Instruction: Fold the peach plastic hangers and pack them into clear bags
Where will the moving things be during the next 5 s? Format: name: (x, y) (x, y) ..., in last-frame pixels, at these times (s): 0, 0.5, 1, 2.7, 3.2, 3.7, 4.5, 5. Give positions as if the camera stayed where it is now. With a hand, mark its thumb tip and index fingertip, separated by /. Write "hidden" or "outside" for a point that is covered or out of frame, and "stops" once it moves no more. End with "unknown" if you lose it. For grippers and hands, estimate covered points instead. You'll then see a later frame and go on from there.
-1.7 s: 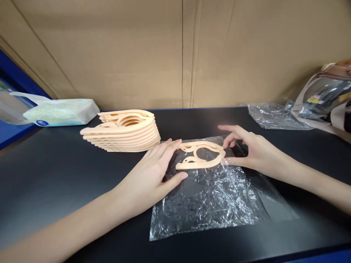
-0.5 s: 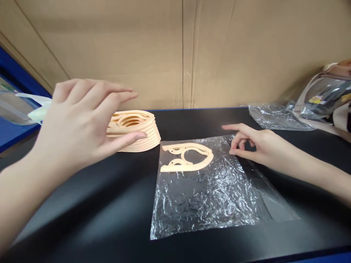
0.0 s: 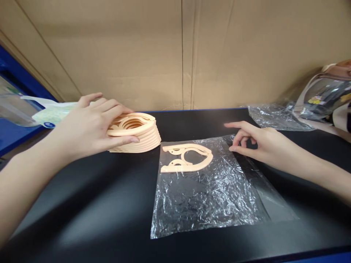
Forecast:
clear plastic bag: (213, 188) (213, 188) (213, 188) (213, 188) (213, 188) (210, 165) stops
peach folding hanger: (126, 125) (189, 174) (201, 180) (269, 168) (266, 160) (226, 165) (202, 171) (196, 172)
left hand: (142, 137)/(132, 116) (200, 204)/(183, 142) (208, 216)/(197, 148) (165, 211)/(176, 167) (172, 200)/(181, 162) (179, 183)/(184, 151) (180, 186)/(181, 152) (178, 184)/(185, 157)
right hand: (230, 148)/(224, 128) (229, 162)/(222, 163) (225, 184)/(229, 191) (278, 185)/(262, 141) (277, 173)/(264, 134) (243, 178)/(224, 139) (230, 171)/(215, 138) (226, 174)/(214, 140)

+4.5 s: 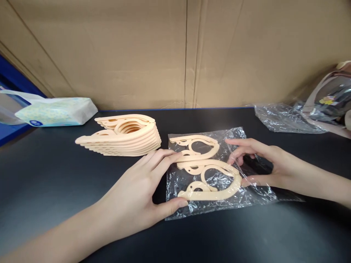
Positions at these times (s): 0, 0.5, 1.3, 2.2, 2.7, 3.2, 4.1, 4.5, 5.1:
clear plastic bag: (219, 174) (222, 176) (225, 193) (225, 193) (225, 193) (225, 193) (220, 189) (223, 191) (233, 196)
peach folding hanger: (209, 180) (226, 216) stops
peach folding hanger: (119, 129) (119, 129) (119, 129) (198, 167) (216, 171) (236, 166) (226, 160) (235, 154) (220, 159)
left hand: (184, 198)/(185, 157) (182, 196)/(189, 163) (122, 148)/(120, 101) (208, 199)/(181, 144) (208, 203)/(203, 146) (219, 200)/(208, 139) (184, 170)/(199, 167) (173, 166)/(190, 157) (169, 156)/(181, 149)
right hand: (240, 180)/(222, 142) (236, 183)/(221, 144) (247, 162)/(236, 134) (236, 158)/(229, 167) (234, 162)/(233, 172) (240, 188)/(227, 138) (241, 178)/(230, 144) (246, 170)/(233, 132) (240, 171)/(225, 125)

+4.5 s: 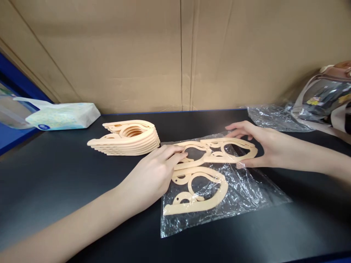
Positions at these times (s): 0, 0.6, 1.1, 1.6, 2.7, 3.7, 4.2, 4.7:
clear plastic bag: (217, 184) (225, 189) (230, 190) (230, 191) (231, 189) (233, 188) (233, 189) (237, 189)
peach folding hanger: (226, 150) (213, 155) (204, 160) stops
left hand: (171, 163)/(187, 155) (167, 154)/(178, 148) (172, 156)/(178, 149) (171, 154)/(174, 154) (179, 177)/(174, 177) (174, 188)/(160, 197) (172, 174)/(159, 186) (146, 147)/(139, 115)
right hand: (237, 165)/(225, 131) (231, 166)/(217, 125) (224, 177)/(211, 133) (223, 169)/(210, 134) (224, 169)/(211, 138) (243, 176)/(222, 127) (239, 175)/(219, 130) (238, 153)/(227, 122)

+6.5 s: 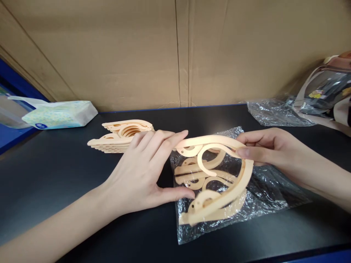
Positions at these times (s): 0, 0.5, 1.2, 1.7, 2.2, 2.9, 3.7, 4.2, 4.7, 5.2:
peach folding hanger: (217, 172) (221, 167) (212, 159) (210, 157) (241, 154) (249, 174) (220, 188) (212, 191) stops
left hand: (195, 192)/(188, 134) (214, 252)/(202, 143) (185, 176)/(197, 143) (186, 175)/(191, 138) (183, 198)/(197, 142) (179, 219)/(193, 155) (176, 212)/(192, 156) (176, 212)/(192, 155) (169, 201)/(195, 154) (169, 169)/(171, 166)
right hand: (236, 159)/(227, 160) (229, 150)/(232, 156) (236, 158)/(234, 164) (232, 164)/(220, 146) (259, 182)/(241, 105) (270, 185)/(235, 145) (258, 203)/(216, 142) (248, 194)/(212, 141) (250, 190)/(214, 140) (249, 188)/(216, 140)

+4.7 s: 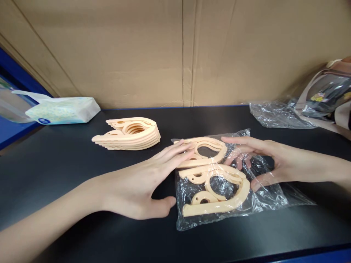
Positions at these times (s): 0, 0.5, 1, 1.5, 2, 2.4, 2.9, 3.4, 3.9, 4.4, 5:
left hand: (172, 198)/(198, 152) (172, 166)/(173, 164) (177, 169)/(177, 174) (173, 157)/(169, 157) (178, 157)/(183, 138) (185, 165)/(185, 141) (184, 164)/(185, 142) (186, 166)/(186, 142) (187, 175)/(188, 142) (180, 175)/(187, 140) (170, 158)/(184, 139)
right hand: (252, 189)/(218, 139) (251, 187)/(219, 140) (249, 189)/(216, 142) (246, 184)/(218, 140) (245, 183)/(218, 139) (236, 164)/(221, 125) (230, 159)/(218, 127) (233, 160)/(219, 128) (240, 170)/(222, 129) (242, 174)/(222, 130) (227, 164)/(216, 130)

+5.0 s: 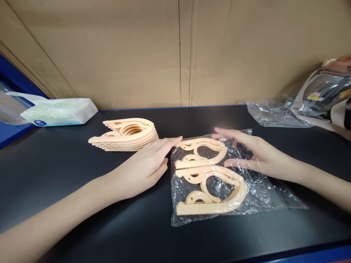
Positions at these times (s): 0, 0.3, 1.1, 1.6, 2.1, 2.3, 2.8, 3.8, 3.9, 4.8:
clear plastic bag: (227, 178) (228, 179) (230, 183) (230, 183) (230, 184) (230, 185) (225, 179) stops
left hand: (168, 158)/(182, 139) (172, 150)/(183, 138) (170, 150)/(184, 141) (168, 149)/(183, 139) (193, 192)/(191, 146) (192, 186)/(191, 145) (186, 174)/(190, 144) (158, 138)/(166, 125) (164, 146)/(170, 135) (150, 141)/(137, 120)
right hand: (225, 164)/(214, 130) (222, 160)/(212, 135) (221, 166)/(212, 139) (221, 166)/(213, 138) (223, 166)/(214, 137) (224, 165)/(213, 137) (224, 164)/(213, 135) (238, 147)/(225, 142) (239, 147)/(224, 145) (242, 136)/(232, 129)

